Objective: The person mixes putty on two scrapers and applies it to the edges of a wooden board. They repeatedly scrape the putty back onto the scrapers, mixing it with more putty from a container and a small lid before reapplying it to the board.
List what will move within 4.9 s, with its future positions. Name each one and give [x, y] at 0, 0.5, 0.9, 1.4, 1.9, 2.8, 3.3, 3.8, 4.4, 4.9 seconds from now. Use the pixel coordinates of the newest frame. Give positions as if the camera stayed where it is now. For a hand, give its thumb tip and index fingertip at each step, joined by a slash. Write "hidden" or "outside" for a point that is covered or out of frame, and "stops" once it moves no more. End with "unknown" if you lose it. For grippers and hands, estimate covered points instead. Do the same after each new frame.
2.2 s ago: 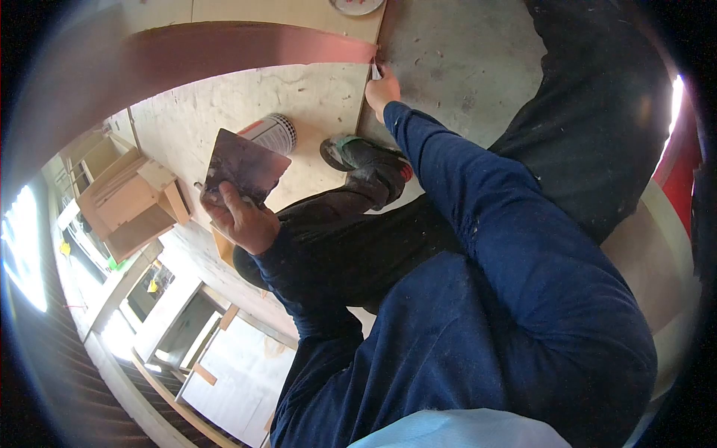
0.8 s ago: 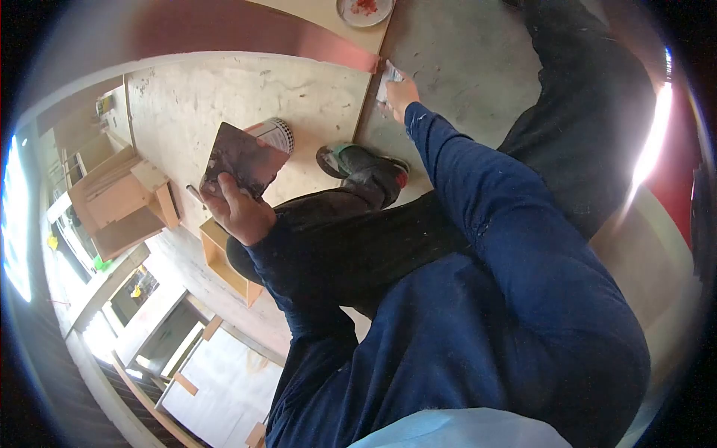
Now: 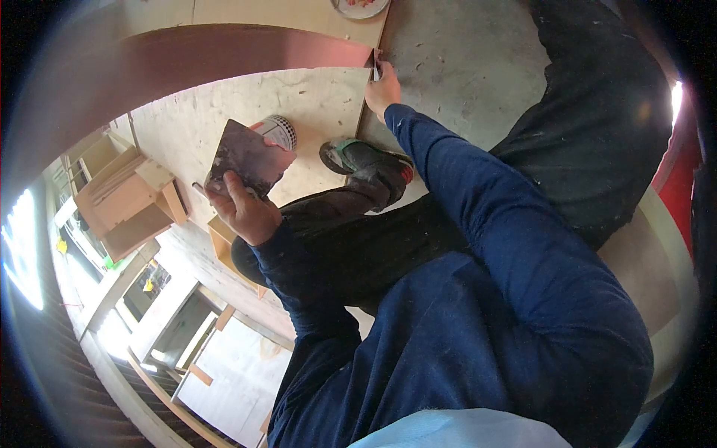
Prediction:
large square metal scraper: [250, 161] [245, 168] [243, 174] [226, 188] [224, 202] [243, 184] [247, 181] [247, 184] [243, 181] [222, 214]
small metal scraper: [375, 66] [362, 101] [251, 178] [298, 176] [302, 200] [374, 75] [378, 86] [375, 84] [258, 148] [301, 170]
left hand: [233, 175]/[203, 172] [224, 183]/[215, 174] [230, 190]/[227, 178] [220, 203]/[213, 192] [214, 216]/[200, 210] [223, 201]/[215, 194] [226, 199]/[217, 193] [227, 201]/[217, 192] [228, 195]/[225, 185] [212, 228]/[198, 224]
right hand: [374, 81]/[376, 62] [369, 111]/[358, 92] [256, 186]/[234, 162] [311, 184]/[288, 176] [315, 197]/[294, 190] [364, 76]/[367, 74] [391, 70]/[386, 69] [386, 70]/[378, 64] [278, 157]/[257, 142] [312, 187]/[289, 171]

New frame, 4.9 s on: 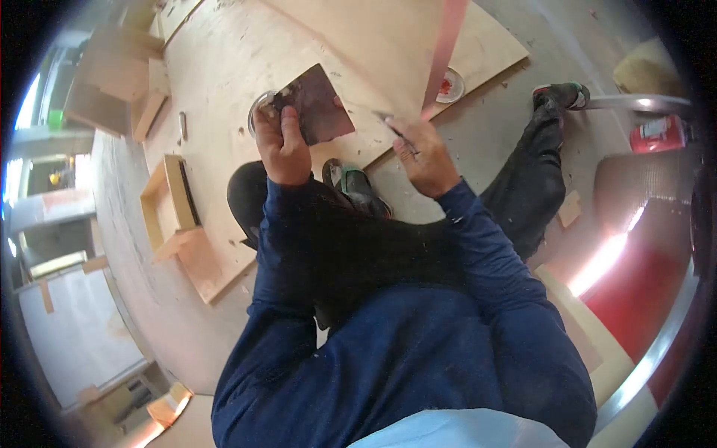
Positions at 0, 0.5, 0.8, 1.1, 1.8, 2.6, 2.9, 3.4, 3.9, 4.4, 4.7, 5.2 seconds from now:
large square metal scraper: [310, 108] [288, 100] [306, 99] [312, 95] [349, 95] [387, 89] [401, 83] [403, 82] [331, 79] [347, 86] [353, 83] [364, 81]
small metal scraper: [395, 131] [382, 144] [517, 24] outside [459, 50] outside [478, 61] [490, 86] [503, 49] [493, 36] outside [510, 16]
left hand: [288, 108]/[280, 95] [264, 109]/[257, 94] [283, 105]/[281, 95] [292, 98]/[289, 89] [324, 93]/[319, 79] [366, 81]/[367, 69] [380, 71]/[382, 60] [385, 80]/[377, 64] [306, 83]/[299, 71] [321, 86]/[318, 77] [329, 84]/[325, 73] [344, 77]/[342, 66]
right hand: [392, 146]/[384, 126] [384, 183]/[372, 160] [493, 55]/[498, 24] [470, 29]/[468, 3] [469, 72]/[451, 47] [500, 23]/outside [492, 86]/[474, 59] [506, 124]/[482, 92] [486, 65]/[484, 39] [492, 50]/[492, 27] [505, 14]/outside [495, 41]/[487, 17]

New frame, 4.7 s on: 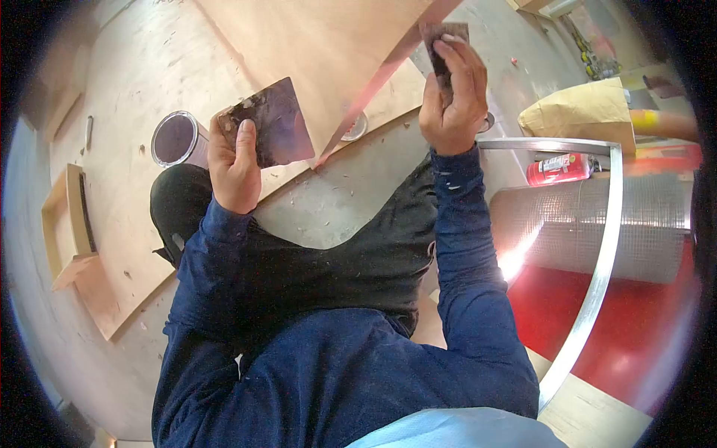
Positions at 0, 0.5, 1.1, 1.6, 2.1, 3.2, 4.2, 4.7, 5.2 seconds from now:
large square metal scraper: [270, 123] [282, 124] [280, 124] [306, 135] [296, 143] [287, 138] [347, 121] [341, 117] [349, 113]
small metal scraper: [445, 50] [442, 77] [439, 60] [375, 157] [380, 154] [344, 180] [381, 179] stops
left hand: [246, 122]/[244, 109] [263, 117]/[262, 104] [258, 117]/[258, 104] [289, 123]/[291, 117] [285, 133]/[278, 118] [269, 126]/[266, 118] [341, 144]/[338, 120] [337, 146]/[335, 114] [339, 140]/[340, 112]
right hand: [438, 76]/[440, 49] [418, 97]/[419, 76] [438, 86]/[437, 53] [379, 164]/[369, 139] [388, 178]/[369, 150] [343, 181]/[339, 164] [391, 179]/[390, 170] stops

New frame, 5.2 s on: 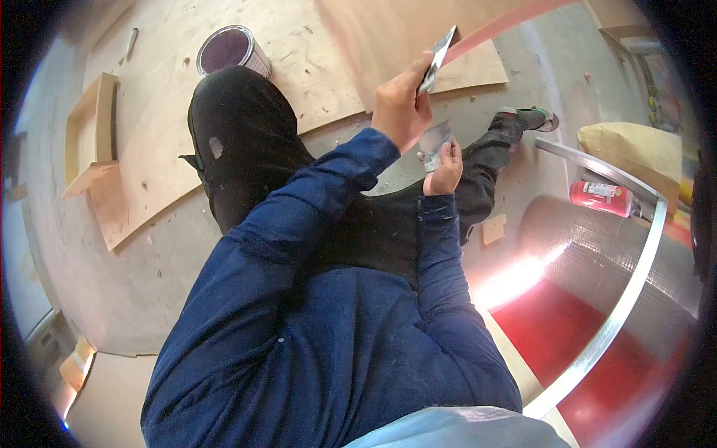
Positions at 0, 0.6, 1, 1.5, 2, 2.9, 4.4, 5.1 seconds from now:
large square metal scraper: [437, 60] [414, 76] [388, 42] [432, 78] hidden hidden hidden hidden
small metal scraper: [435, 146] [477, 92] [483, 131] [487, 135] [660, 119] hidden [615, 43] hidden
left hand: [418, 86]/[428, 57] [395, 76]/[399, 55] [374, 44]/[372, 17] [422, 77]/[418, 50] unknown
right hand: [446, 147]/[446, 137] [475, 133]/[467, 97] [458, 142]/[460, 112] [465, 157]/[484, 133] [641, 170]/[664, 122] unknown

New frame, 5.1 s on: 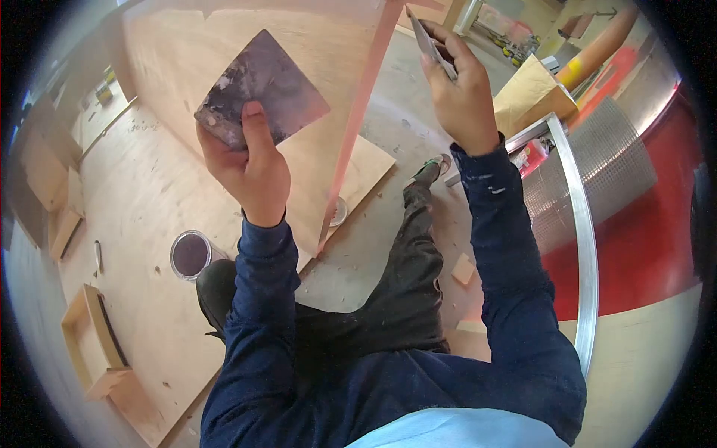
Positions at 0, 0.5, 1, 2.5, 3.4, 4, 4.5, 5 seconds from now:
large square metal scraper: [262, 93] [257, 93] [269, 91] [266, 100] [265, 99] [299, 104] [308, 109] [239, 103]
small metal scraper: [430, 45] [413, 31] [408, 33] [432, 41] [427, 39] [356, 119] [405, 132] [416, 91]
left hand: [251, 104]/[230, 92] [246, 102]/[226, 92] [255, 99]/[239, 88] [252, 104]/[233, 92] [251, 106]/[228, 93] [291, 110]/[277, 92] [300, 117]/[279, 93] [222, 111]/[194, 91]
right hand: [430, 65]/[419, 32] [415, 27]/[414, 0] [418, 36]/[414, 3] [440, 32]/[431, 18] [420, 45]/[422, 20] [374, 158]/[350, 124] [423, 158]/[404, 123] [409, 102]/[405, 76]

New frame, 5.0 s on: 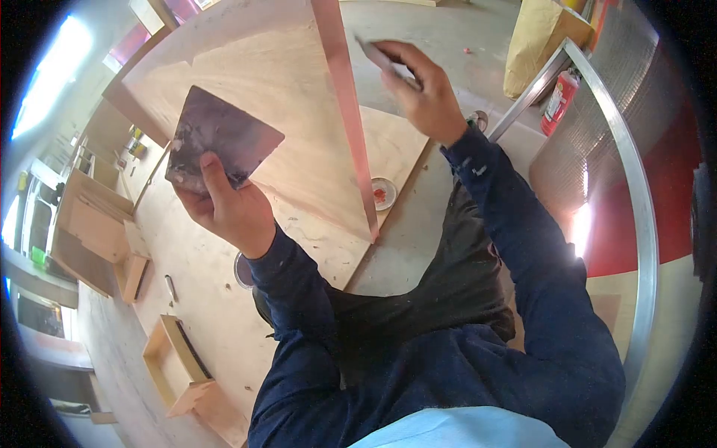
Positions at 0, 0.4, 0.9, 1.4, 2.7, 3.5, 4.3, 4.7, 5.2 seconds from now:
large square metal scraper: [222, 140] [224, 143] [228, 141] [234, 137] [216, 190] [252, 231] [301, 266] [283, 266] [310, 276]
small metal scraper: [385, 63] [355, 17] [345, 24] [343, 13] [381, 238] [336, 243] [330, 255] [323, 261] [330, 238]
left hand: [208, 153]/[184, 145] [212, 155]/[187, 147] [212, 156]/[192, 148] [217, 153]/[200, 144] [208, 204]/[194, 192] [241, 237]/[237, 233] [292, 261]/[285, 256] [275, 266]/[271, 259] [294, 269]/[292, 262]
right hand: [382, 77]/[368, 53] [368, 7]/outside [345, 29]/[349, 6] [353, 24]/[342, 3] [384, 250]/[375, 232] [342, 259]/[331, 242] [331, 275]/[318, 263] [328, 275]/[317, 263] [331, 247]/[327, 238]

